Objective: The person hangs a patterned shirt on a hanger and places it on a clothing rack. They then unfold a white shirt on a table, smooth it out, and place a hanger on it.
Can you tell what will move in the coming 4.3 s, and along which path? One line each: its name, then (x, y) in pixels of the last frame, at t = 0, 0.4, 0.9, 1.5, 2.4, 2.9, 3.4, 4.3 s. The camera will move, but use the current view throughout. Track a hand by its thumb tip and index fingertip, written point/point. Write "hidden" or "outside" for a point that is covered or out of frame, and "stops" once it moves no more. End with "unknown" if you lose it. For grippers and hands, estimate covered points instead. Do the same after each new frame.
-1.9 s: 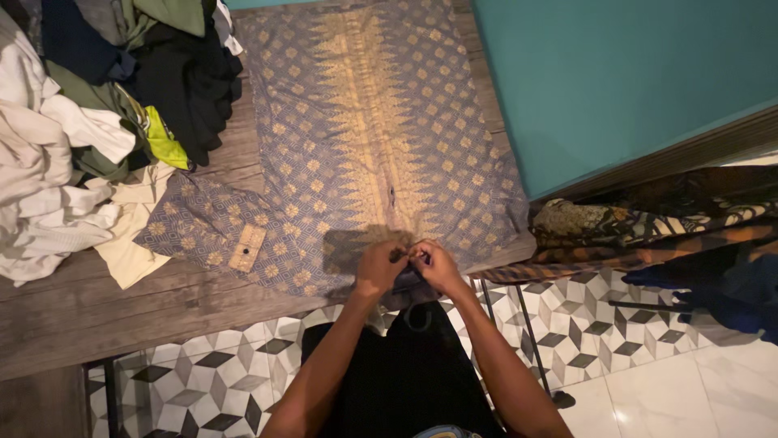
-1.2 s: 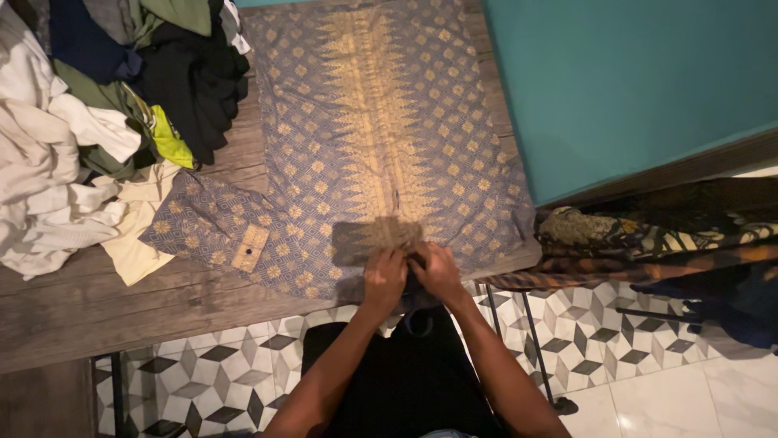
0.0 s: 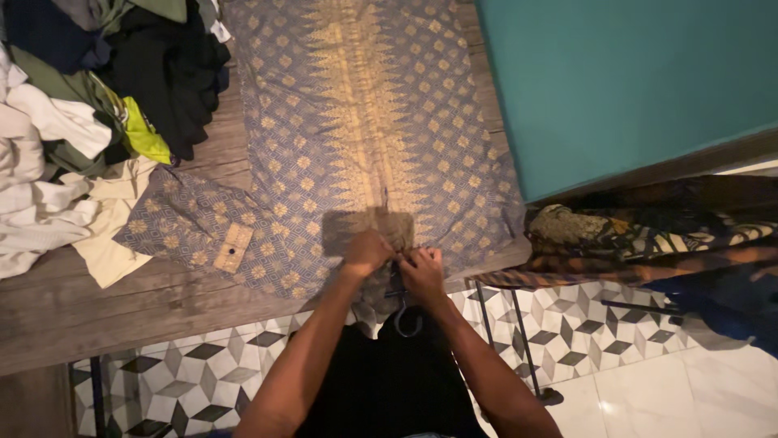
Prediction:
grey and gold patterned shirt: (367, 146) (369, 144) (369, 147) (370, 147) (372, 146) (379, 154) (392, 188) (436, 328)
dark blue plastic hanger: (404, 304) (404, 304) (404, 304) (404, 304) (404, 304) (404, 319) (416, 321) (430, 305)
left hand: (394, 255)/(388, 252) (396, 257)/(385, 252) (392, 256)/(397, 247) (386, 255)/(398, 246) (391, 313)/(407, 284) (382, 323)/(393, 281) (366, 304)/(374, 286) (359, 343)/(310, 305)
right hand: (401, 266)/(399, 260) (402, 260)/(402, 254) (406, 263)/(404, 258) (401, 264)/(399, 255) (425, 296)/(438, 310) (412, 329)/(411, 336) (438, 330)/(431, 327) (525, 282)/(535, 264)

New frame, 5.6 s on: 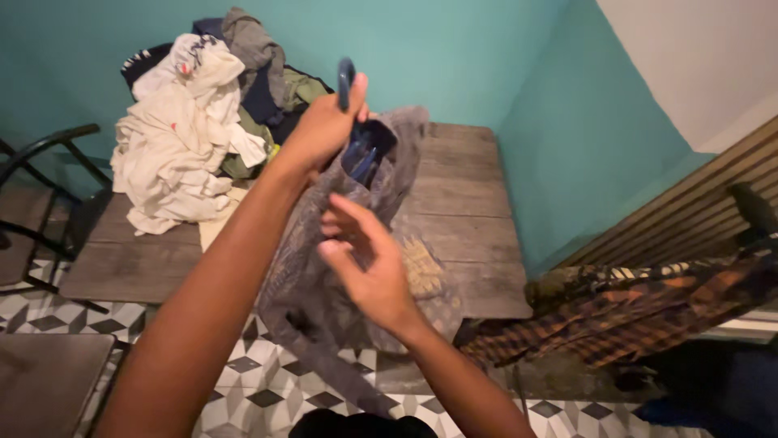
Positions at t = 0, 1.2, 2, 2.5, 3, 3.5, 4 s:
grey and gold patterned shirt: (355, 243) (368, 192) (361, 166) (396, 153) (389, 168) (389, 175) (370, 184)
dark blue plastic hanger: (359, 131) (338, 33) (359, 35) (412, 11) outside (414, 40) (382, 59)
left hand: (363, 80)/(362, 125) outside outside/(342, 4) outside/(364, 0) outside outside outside/(394, 6)
right hand: (326, 251)/(336, 203) (437, 220)/(438, 214) (288, 268)/(289, 239) (300, 251)/(306, 241) (369, 211)/(393, 193) (344, 208)/(379, 167) (401, 203)/(428, 171)

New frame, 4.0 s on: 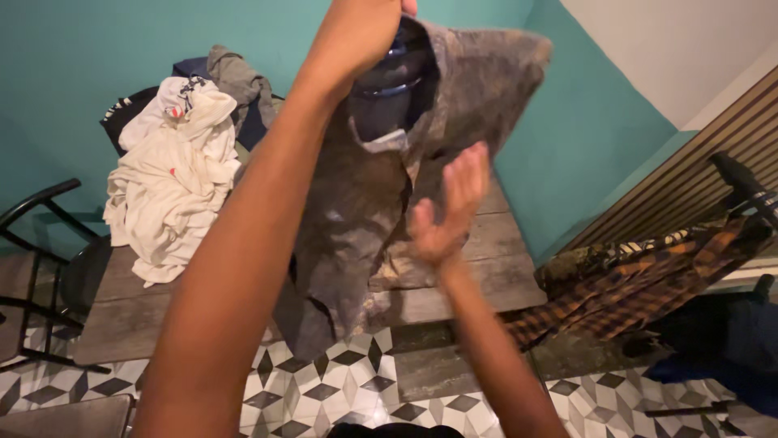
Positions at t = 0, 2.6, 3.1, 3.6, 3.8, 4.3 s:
grey and gold patterned shirt: (389, 189) hidden (499, 177) (490, 182) (496, 197) (494, 203)
dark blue plastic hanger: (391, 67) hidden hidden (590, 48) (571, 80) (583, 97)
left hand: outside/(403, 15) (533, 334)/(533, 304) (491, 318)/(482, 290) (459, 277)/(454, 251) (439, 232)/(417, 213) (410, 191)/(394, 187)

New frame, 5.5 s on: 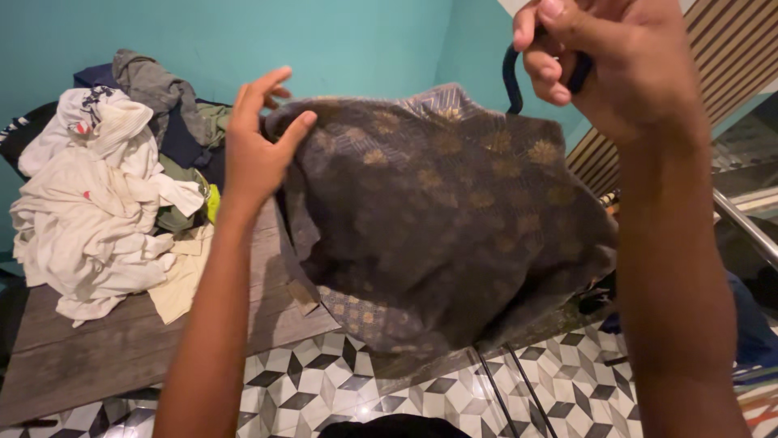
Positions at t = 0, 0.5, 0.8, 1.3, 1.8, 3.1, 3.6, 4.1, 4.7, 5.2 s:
grey and gold patterned shirt: (438, 225) (484, 231) (528, 278) (609, 399) outside (608, 423) (573, 410) (537, 407) outside outside
dark blue plastic hanger: (514, 103) (557, 116) (623, 158) (725, 284) outside (712, 413) (628, 370) (627, 398) (682, 404) outside
left hand: (316, 117)/(286, 73) (446, 137)/(427, 90) (504, 149)/(494, 105) (633, 256)/(642, 199) (731, 364)/(767, 328) (622, 402)/(611, 385) (568, 374)/(568, 366) (563, 380)/(566, 378) (571, 354)/(594, 311) (542, 371)/(558, 341)
right hand: (556, 4)/(550, 18) (607, 27)/(605, 25) (702, 76)/(688, 71) outside outside (724, 376)/(743, 368) outside outside outside outside

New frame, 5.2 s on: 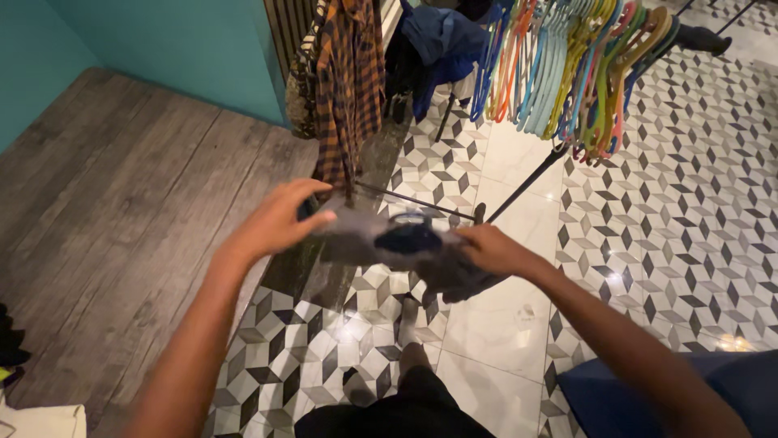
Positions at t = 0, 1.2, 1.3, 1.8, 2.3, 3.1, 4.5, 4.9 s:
grey and gold patterned shirt: (401, 249) (380, 192) (384, 176) (392, 105) (400, 48) (421, 23) (377, 5) (371, 0)
dark blue plastic hanger: (408, 234) (388, 135) (391, 117) (400, 38) outside outside outside outside
left hand: (333, 222)/(328, 189) (382, 152)/(370, 147) (386, 136)/(375, 129) (395, 52)/(387, 46) outside outside (362, 69)/(348, 83) outside
right hand: (464, 243)/(449, 231) (425, 145)/(413, 129) (428, 130)/(414, 111) (462, 51)/(445, 36) (501, 32)/(488, 27) outside outside outside

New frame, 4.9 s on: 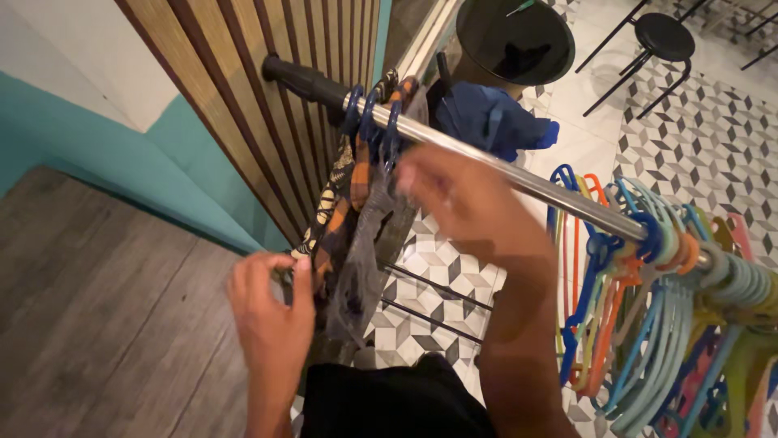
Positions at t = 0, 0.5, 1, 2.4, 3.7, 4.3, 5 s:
grey and gold patterned shirt: (371, 237) (371, 237) (387, 243) (378, 227) (384, 223) stops
left hand: (307, 264)/(292, 269) (443, 124)/(430, 102) (459, 99)/(426, 111) (407, 96)/(414, 89) (379, 333)/(382, 329) (393, 371)/(394, 363) outside
right hand: (404, 191)/(407, 185) (408, 221)/(408, 220) (404, 172)/(406, 151) (400, 164)/(389, 150) (455, 334)/(455, 313) (353, 343)/(348, 304) (440, 427)/(429, 416)

